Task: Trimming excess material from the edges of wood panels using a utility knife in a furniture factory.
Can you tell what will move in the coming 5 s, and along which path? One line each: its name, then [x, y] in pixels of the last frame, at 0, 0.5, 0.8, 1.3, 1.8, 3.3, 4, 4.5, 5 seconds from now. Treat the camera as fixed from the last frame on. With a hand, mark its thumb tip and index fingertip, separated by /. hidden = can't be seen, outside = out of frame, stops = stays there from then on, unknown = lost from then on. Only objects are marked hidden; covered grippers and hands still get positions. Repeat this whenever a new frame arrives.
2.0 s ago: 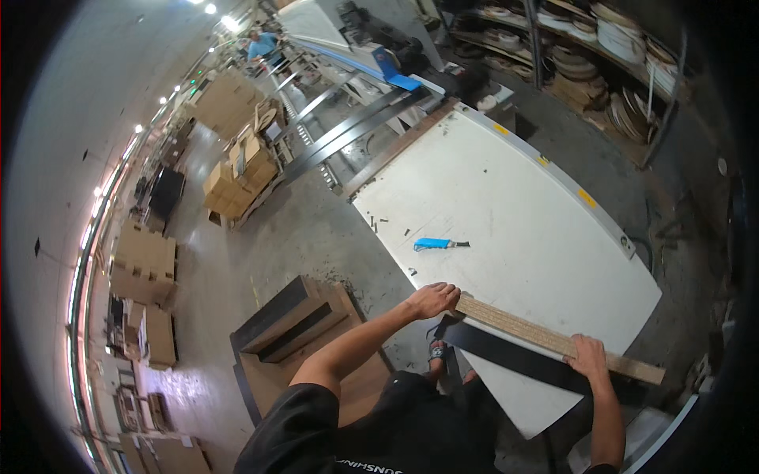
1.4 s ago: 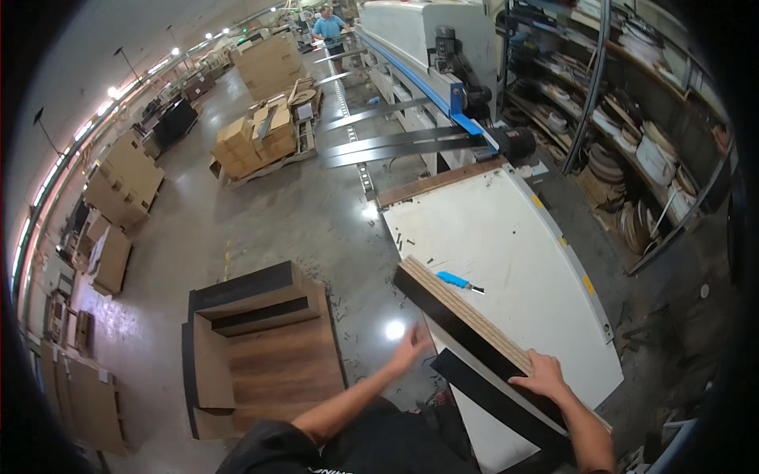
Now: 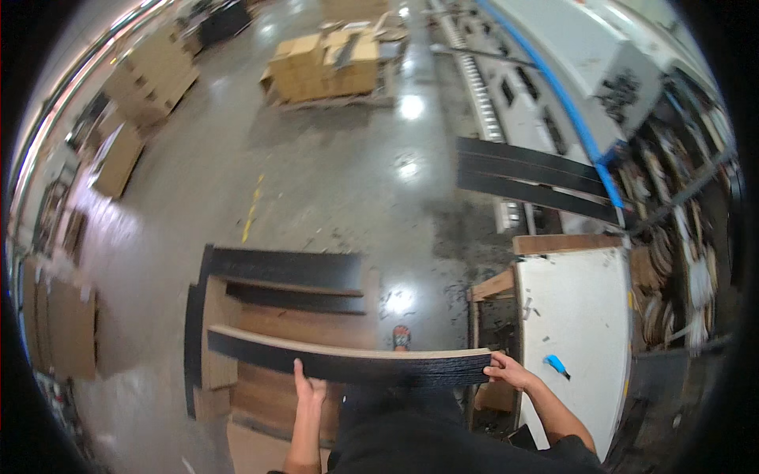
stack of black laminated panels: [350, 364] [302, 308] [299, 290] [284, 278] [314, 278] [341, 298] hidden hidden hidden
single long black panel: [522, 440] [522, 440] [522, 440] [522, 440] [522, 440] [522, 440] [530, 445] [533, 389] [582, 221]
left hand: [298, 358]/[311, 349] [296, 327]/[305, 326] [297, 309]/[306, 311] [288, 297]/[295, 295] [285, 299]/[292, 300] [399, 334]/[399, 334] [503, 368]/[493, 365] [509, 302]/[501, 305] [515, 218]/[518, 221]
right hand: [485, 370]/[487, 364] [446, 336]/[446, 331] [414, 330]/[423, 328] [392, 313]/[396, 313] [377, 311]/[382, 312] outside [502, 415]/[497, 412] [510, 410]/[545, 399] [566, 302]/[593, 282]

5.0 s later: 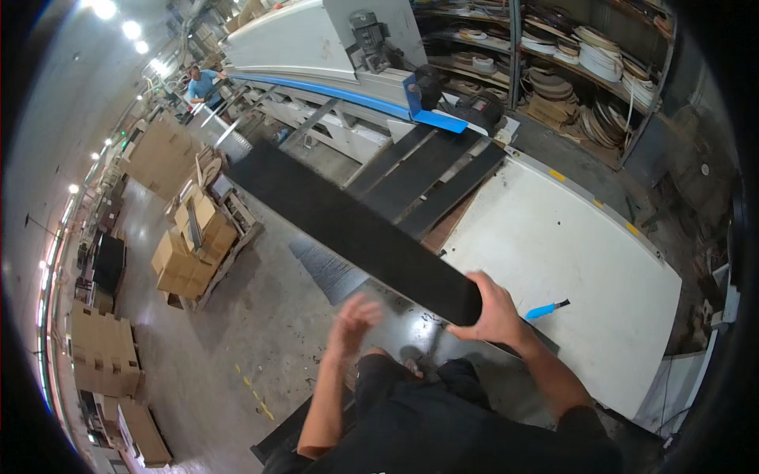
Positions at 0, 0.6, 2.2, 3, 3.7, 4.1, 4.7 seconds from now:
single long black panel: [397, 257] [281, 140] [197, 258] [192, 224] stops
thick stack of black laminated panels: [415, 184] [415, 184] [415, 184] [415, 184] [404, 227] [422, 227] [424, 233]
left hand: [350, 315]/[367, 295] [316, 295]/[326, 301] [208, 281]/[214, 287] [245, 284]/[250, 291] [292, 228]/[297, 232] [333, 233]/[332, 237] [332, 236]/[324, 241]
right hand: [452, 328]/[466, 278] [244, 187]/[247, 173] [329, 239]/[339, 237] [369, 323]/[375, 324] [372, 330]/[384, 342] [404, 320]/[418, 337] [408, 308]/[417, 320]

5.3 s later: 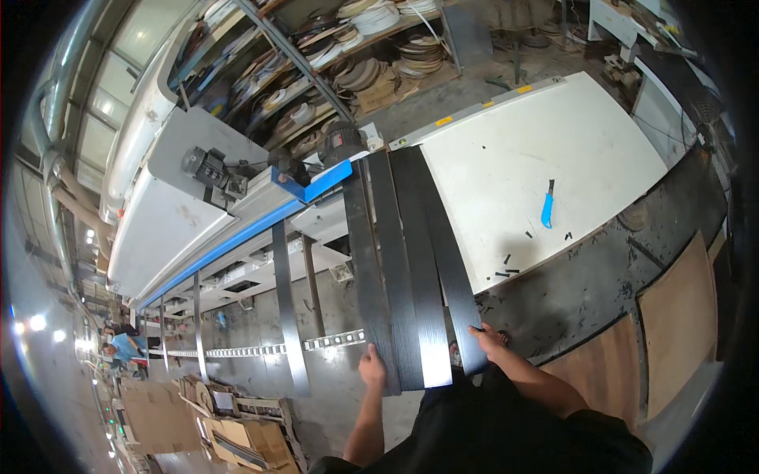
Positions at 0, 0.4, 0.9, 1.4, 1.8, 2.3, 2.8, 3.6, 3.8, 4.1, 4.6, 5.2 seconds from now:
thick stack of black laminated panels: [409, 267] [419, 263] [425, 261] [436, 255] [444, 248] [461, 222] [473, 224] [463, 228] [464, 229] [471, 234] [466, 226] [473, 228]
single long black panel: [287, 306] [287, 306] [287, 306] [287, 306] [287, 306] [287, 306] [287, 306] [370, 266] [413, 243] [440, 229] hidden hidden
single long black panel: [198, 326] [198, 326] [198, 326] [198, 326] [198, 326] [198, 326] [198, 326] [198, 326] [198, 326] [198, 326] [198, 326] [352, 280]
left hand: [371, 344]/[374, 355] [399, 346]/[399, 356] [408, 345]/[405, 354] [450, 343]/[443, 349] [454, 316]/[463, 321] [485, 301]/[475, 312] [438, 302]/[415, 305] [419, 349]/[392, 352] [462, 330]/[432, 337] [495, 304]/[463, 313] [425, 307]/[396, 311] [385, 348]/[349, 341]
right hand: [468, 327]/[471, 328] [462, 327]/[480, 326] [457, 329]/[465, 327] [464, 324]/[469, 327] [471, 330]/[485, 326] [497, 323]/[504, 314] [490, 300]/[496, 302] [493, 305]/[496, 306] [499, 308]/[499, 311] [503, 302]/[500, 304] [494, 310]/[498, 300] [556, 328]/[559, 330]

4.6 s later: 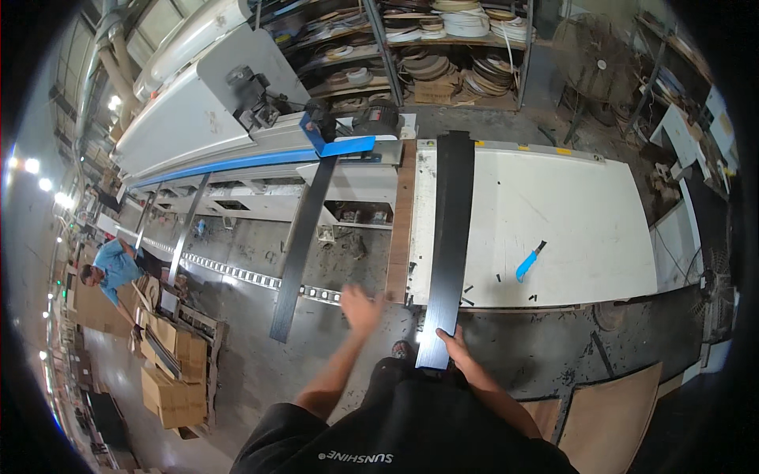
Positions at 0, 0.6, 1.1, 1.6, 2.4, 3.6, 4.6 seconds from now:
single long black panel: [300, 246] [305, 238] [377, 241] [480, 243] hidden hidden hidden
single long black panel: [187, 228] [187, 228] [187, 228] [187, 228] [187, 228] [273, 243] [444, 258]
left hand: [379, 296]/[353, 286] [328, 314]/[301, 294] [400, 325]/[371, 305] [448, 312]/[419, 297] [333, 297]/[312, 292] [287, 310]/[266, 299] [396, 341]/[365, 325]
right hand: [437, 329]/[446, 322] [485, 374]/[488, 377] [491, 392]/[492, 394] [514, 399]/[513, 395] [511, 381]/[515, 376] [489, 406]/[488, 405] [498, 407]/[496, 406]

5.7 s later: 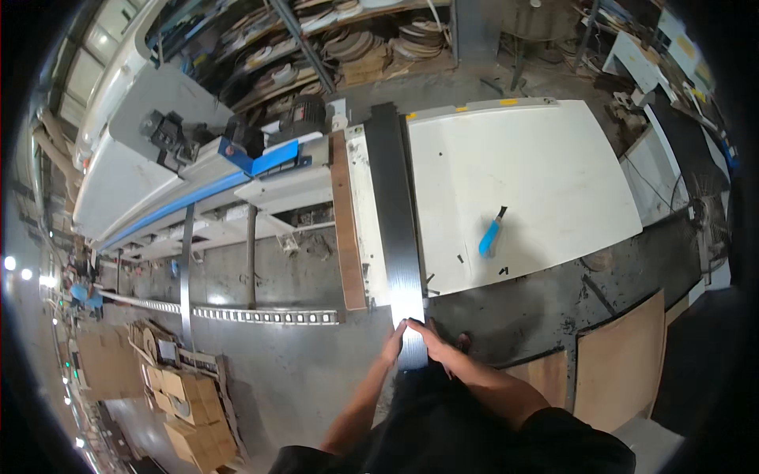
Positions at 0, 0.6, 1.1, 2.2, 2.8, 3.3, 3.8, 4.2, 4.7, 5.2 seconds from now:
thick stack of black laminated panels: [398, 231] [461, 227] [539, 228] [605, 246] [609, 210] [584, 237] [603, 230] [601, 234] [601, 229] [603, 228]
left hand: [399, 323]/[403, 323] [430, 204]/[445, 212] [481, 234]/[489, 229] [591, 268]/[583, 251] [605, 236]/[594, 225] [596, 309]/[596, 310] [553, 322]/[528, 314] [557, 318]/[538, 305] [572, 302]/[549, 290] [570, 305]/[548, 289]
right hand: [409, 320]/[404, 321] [509, 310]/[503, 308] [587, 306]/[585, 277] [651, 212]/[628, 191] [642, 163]/[623, 144] [623, 163]/[610, 149] [629, 178]/[610, 152] [618, 196]/[599, 178] [618, 190]/[599, 172] [610, 216]/[596, 188]

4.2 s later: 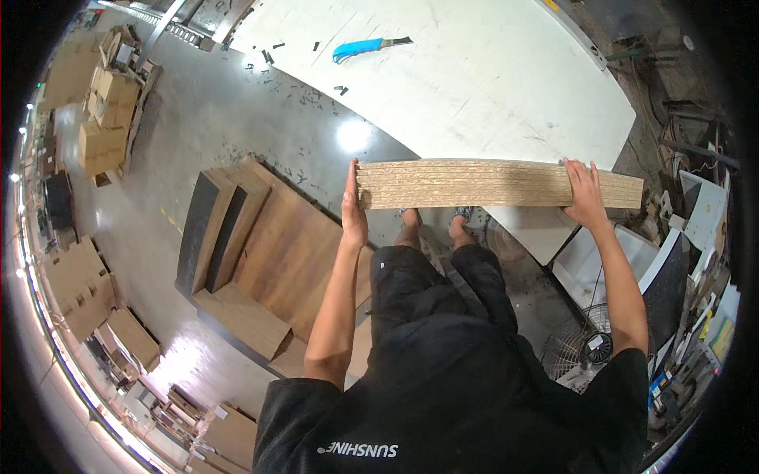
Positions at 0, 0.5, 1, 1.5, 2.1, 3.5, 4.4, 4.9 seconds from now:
thick stack of black laminated panels: [492, 185] [500, 184] [502, 183] [497, 182] [506, 185] [500, 182] [507, 182] [508, 183]
blue utility knife: [365, 46] [365, 46] [365, 46] [365, 46] [365, 46] [378, 168] [382, 176] [374, 183]
left hand: [341, 188]/[356, 163] [369, 192]/[377, 161] [365, 191]/[378, 159] [364, 167]/[379, 140] [350, 136]/[356, 126] [370, 167]/[378, 160] [378, 178]/[376, 166] [371, 187]/[370, 176]
right hand: [567, 208]/[568, 160] [574, 205]/[576, 159] [536, 205]/[550, 156] [532, 201]/[547, 157] [526, 208]/[548, 156] [423, 205]/[423, 159] stops

